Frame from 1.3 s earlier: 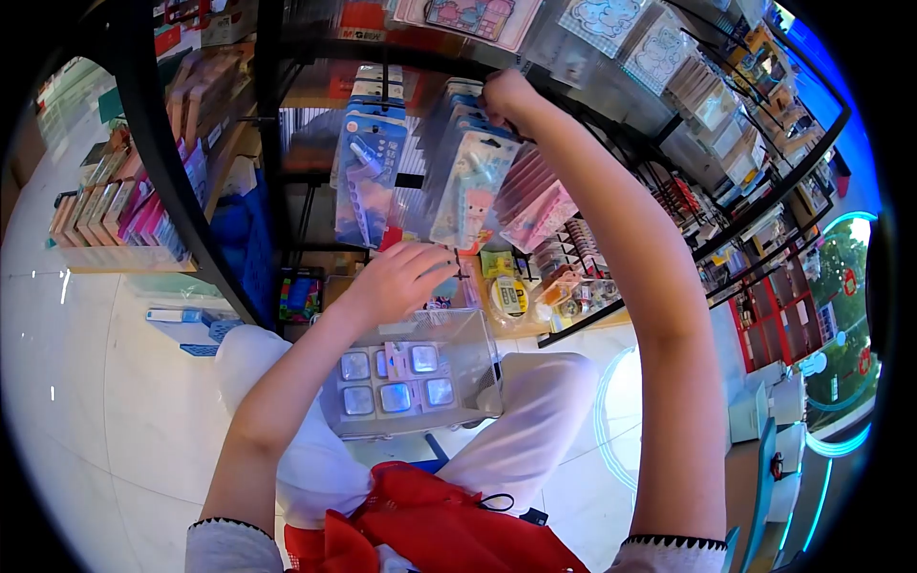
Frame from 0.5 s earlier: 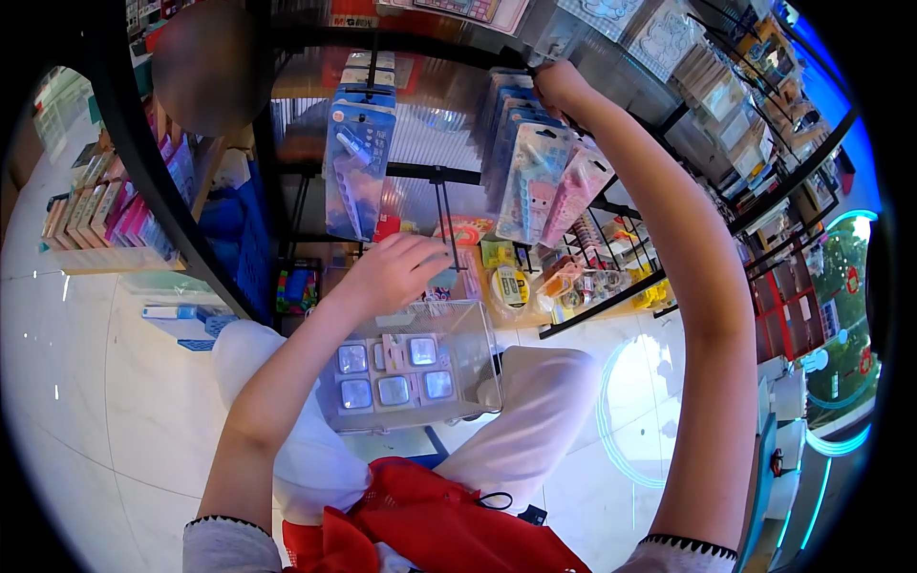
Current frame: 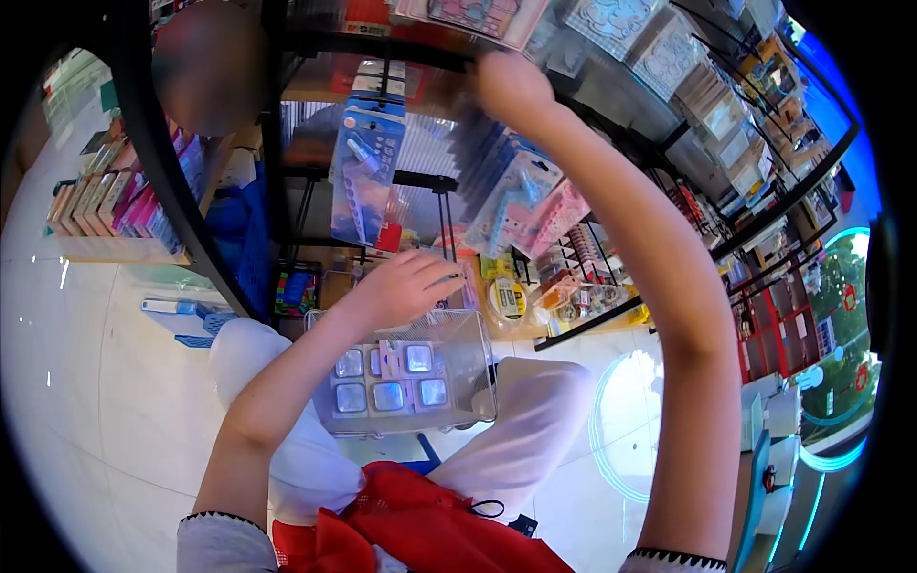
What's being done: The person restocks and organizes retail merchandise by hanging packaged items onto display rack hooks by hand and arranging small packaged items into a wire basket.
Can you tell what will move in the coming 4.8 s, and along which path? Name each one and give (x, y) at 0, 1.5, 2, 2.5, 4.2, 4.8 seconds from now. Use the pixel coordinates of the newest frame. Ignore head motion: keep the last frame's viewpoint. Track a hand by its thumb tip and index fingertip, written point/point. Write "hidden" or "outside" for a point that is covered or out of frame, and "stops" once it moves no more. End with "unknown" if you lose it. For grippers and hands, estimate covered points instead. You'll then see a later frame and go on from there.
black metal display hook: hidden (267, 91) (299, 73) (297, 73) hidden hidden
left hand: (432, 296)/(455, 282) (274, 168)/(245, 139) (268, 109)/(267, 99) (276, 110)/(270, 100) (324, 274)/(326, 264) (399, 376)/(397, 348)
right hand: (466, 71)/(484, 82) (341, 56)/(355, 54) (309, 30)/(308, 30) (305, 35)/(320, 31) (404, 123)/(407, 103) (476, 337)/(493, 320)

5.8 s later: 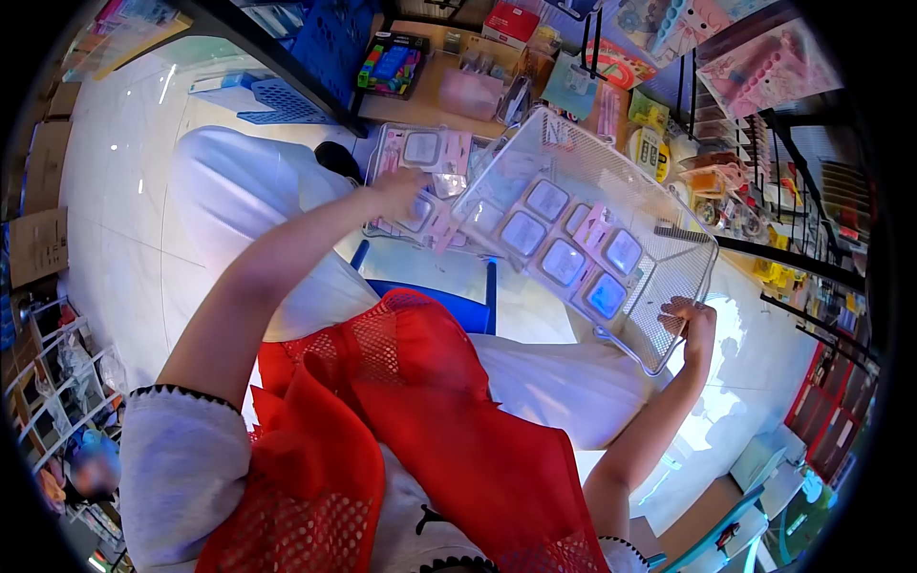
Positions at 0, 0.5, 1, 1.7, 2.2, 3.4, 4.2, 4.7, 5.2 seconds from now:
wire mesh basket: (585, 241) (632, 250) (633, 267) (649, 276) (649, 280) (642, 291) (653, 289) (650, 284) (643, 283)
blue carded square case: hidden hidden hidden hidden hidden (589, 197) (564, 248) stops
pink carded square case: hidden hidden hidden (536, 191) (536, 191) hidden (535, 180) (450, 203) (450, 203)
pink carded square case: (423, 215) (448, 192) (625, 254) (625, 254) hidden hidden hidden hidden hidden
left hand: (415, 214)/(430, 182) (412, 217)/(459, 167) (509, 197)/(527, 145) (478, 190)/(483, 182) (487, 190)/(508, 139) (549, 194)/(558, 175) (526, 183)/(511, 177) (577, 203)/(572, 176) (552, 220)/(544, 215)
right hand: (682, 309)/(674, 302) (700, 322)/(694, 318) (699, 329)/(695, 324) (702, 336)/(696, 343) (700, 336)/(697, 343) (702, 340)/(702, 335) (701, 344)/(698, 347) (699, 344)/(698, 344) (707, 342)/(704, 338)

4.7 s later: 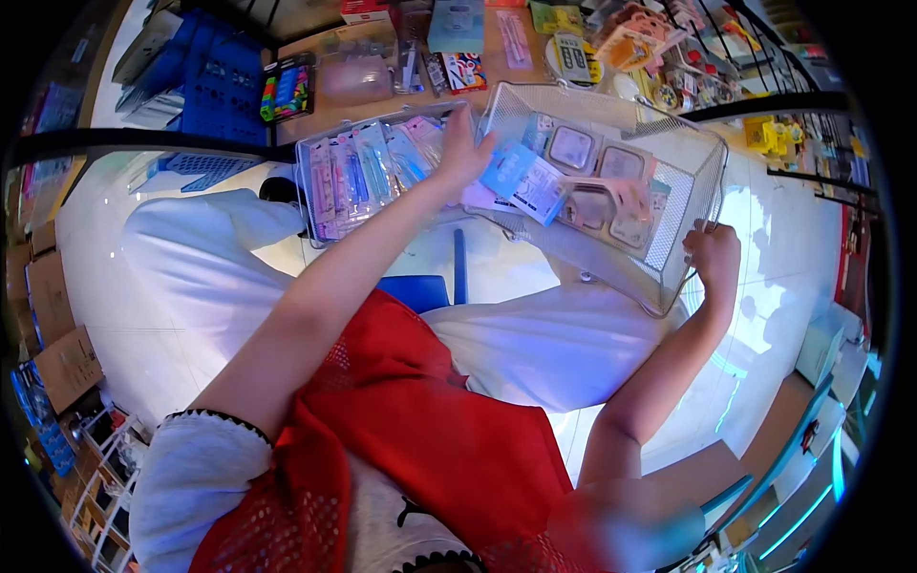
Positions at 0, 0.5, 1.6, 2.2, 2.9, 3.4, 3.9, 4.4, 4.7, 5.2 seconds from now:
wire mesh basket: (599, 189) (589, 190) (364, 168) (363, 159) (366, 170) stops
blue carded square case: (523, 182) (523, 182) (523, 182) (348, 184) (362, 202) (379, 196) (339, 150) (82, 84) (92, 43) hidden
left hand: (492, 135)/(476, 111) (475, 164)/(470, 162) (268, 198)/(256, 195) (304, 195)/(294, 179) (299, 212)/(300, 198) (315, 193)/(336, 167) (274, 132)/(276, 120) unknown
right hand: (692, 239)/(693, 240) (698, 234)/(695, 231) (501, 153)/(514, 138) (477, 124)/(483, 71) (479, 138)/(464, 154) unknown

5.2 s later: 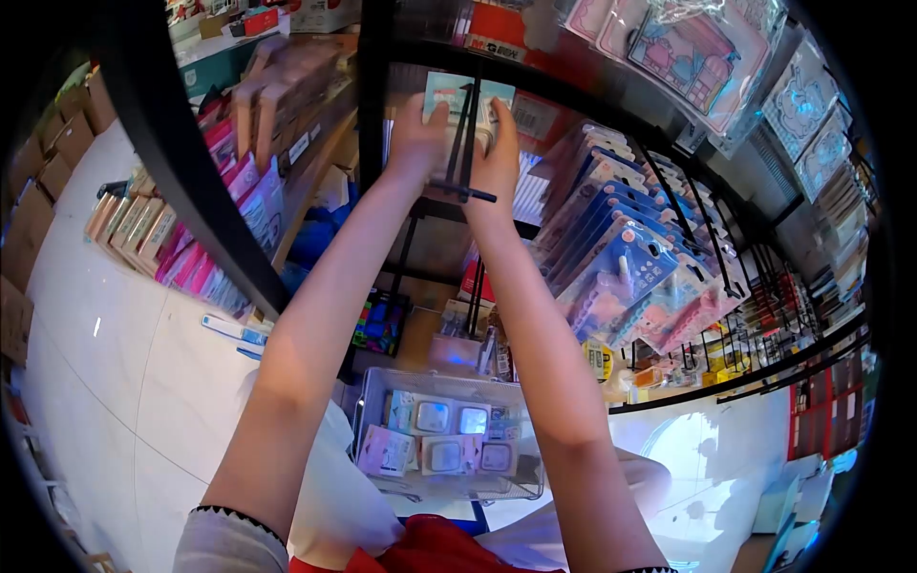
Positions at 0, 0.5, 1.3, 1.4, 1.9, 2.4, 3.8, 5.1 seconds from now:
blue carded square case: (496, 456) (496, 456) (498, 449) (498, 447) (510, 429) (486, 399) (410, 393) (421, 431)
blue carded square case: (423, 414) (423, 414) (423, 414) (423, 414) hidden hidden hidden (442, 334)
left hand: (440, 104)/(440, 99) (413, 246)/(394, 214) (482, 473)/(507, 437) (485, 471)/(505, 435) (494, 464)/(514, 416) (473, 412)/(455, 377) (392, 356)/(412, 360) (433, 404)/(428, 399)
right hand: (478, 140)/(500, 99) (478, 357)/(483, 298) (653, 394)/(638, 386) (655, 394)/(639, 387) (618, 394)/(602, 386) (507, 414)/(499, 403) (422, 421)/(424, 405) (419, 408)/(432, 390)

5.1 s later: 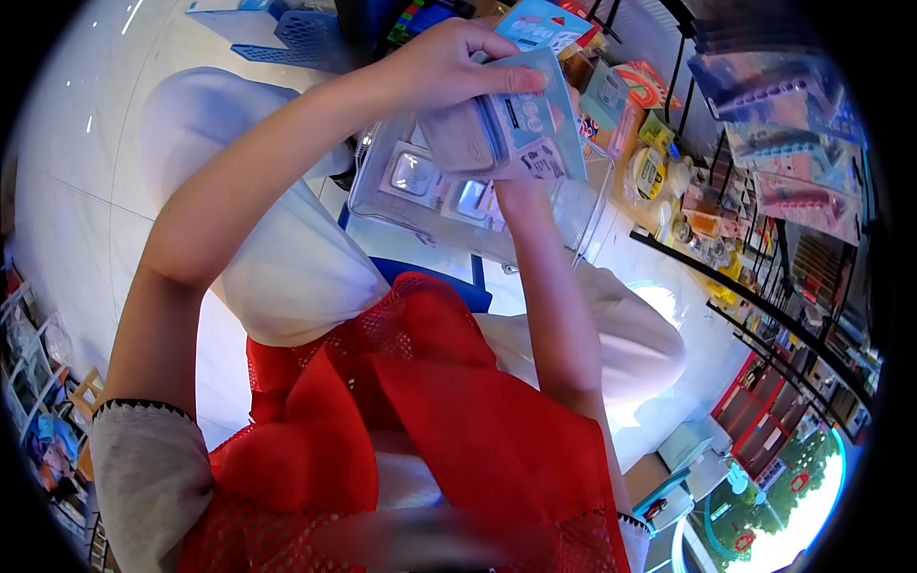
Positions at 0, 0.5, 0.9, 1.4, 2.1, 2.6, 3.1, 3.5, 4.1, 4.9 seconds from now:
blue carded square case: (494, 126) (457, 59) (469, 78) (476, 70) (540, 94) hidden hidden hidden hidden hidden
blue carded square case: (542, 29) outside (535, 15) (535, 13) (535, 9) outside outside outside hidden hidden
pink carded square case: hidden (505, 165) (546, 182) stops
left hand: (528, 89)/(513, 87) (464, 1)/(464, 14) (474, 13)/(473, 24) (463, 1)/(465, 16) (525, 39)/(521, 37) outside outside outside unknown
right hand: (486, 103)/(515, 83) (468, 174)/(474, 169) (550, 211)/(553, 207) (436, 195)/(446, 185) (517, 128)/(536, 112) unknown

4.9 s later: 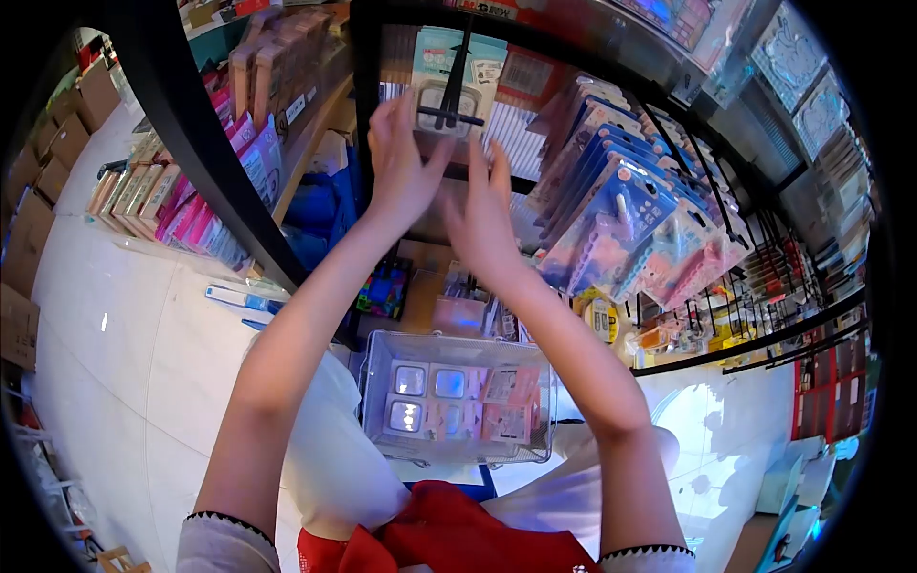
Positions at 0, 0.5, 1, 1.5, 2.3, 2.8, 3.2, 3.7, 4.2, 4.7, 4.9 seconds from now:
pink carded square case: (507, 423) (507, 423) (524, 414) (510, 395) (518, 369) (502, 401) (529, 378) (513, 352) (440, 200) (453, 104) (453, 85)
left hand: (443, 141)/(416, 94) (487, 425)/(496, 407) (525, 444)/(536, 389) (503, 405)/(513, 385) (489, 336)/(497, 329) (495, 407)/(500, 390) (513, 362)/(515, 362) (504, 363)/(504, 355) (392, 132)/(416, 137) (424, 64)/(435, 74) (432, 55)/(430, 63)
right hand: (447, 196)/(478, 137) (560, 391)/(565, 372) (568, 388)/(574, 370) (566, 389)/(570, 376) (535, 393)/(529, 366) (515, 398)/(513, 384) (570, 355)/(564, 337) (547, 367)/(540, 372) (480, 160)/(482, 144) (486, 83)/(485, 87) (483, 73)/(484, 79)

